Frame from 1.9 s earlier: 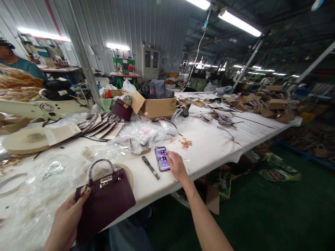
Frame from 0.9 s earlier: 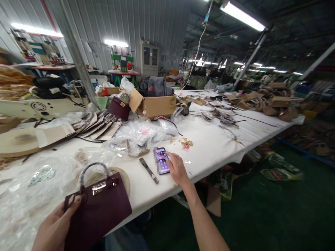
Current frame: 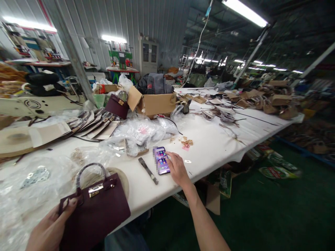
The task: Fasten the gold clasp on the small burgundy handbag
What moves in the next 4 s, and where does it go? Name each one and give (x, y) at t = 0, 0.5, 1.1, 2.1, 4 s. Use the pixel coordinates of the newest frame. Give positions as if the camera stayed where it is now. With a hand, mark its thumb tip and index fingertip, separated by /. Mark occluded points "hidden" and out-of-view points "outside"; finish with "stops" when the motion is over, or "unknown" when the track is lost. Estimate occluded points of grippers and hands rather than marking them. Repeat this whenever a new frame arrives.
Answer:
right hand: (168, 160)/(165, 152) (171, 158)/(168, 152) (169, 161)/(166, 155) (164, 164)/(161, 156) (176, 161)/(170, 163)

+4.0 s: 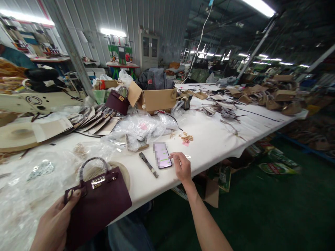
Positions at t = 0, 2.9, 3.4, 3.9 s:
right hand: (175, 156)/(170, 157) (171, 159)/(166, 158) (164, 161)/(161, 157) (163, 162)/(159, 159)

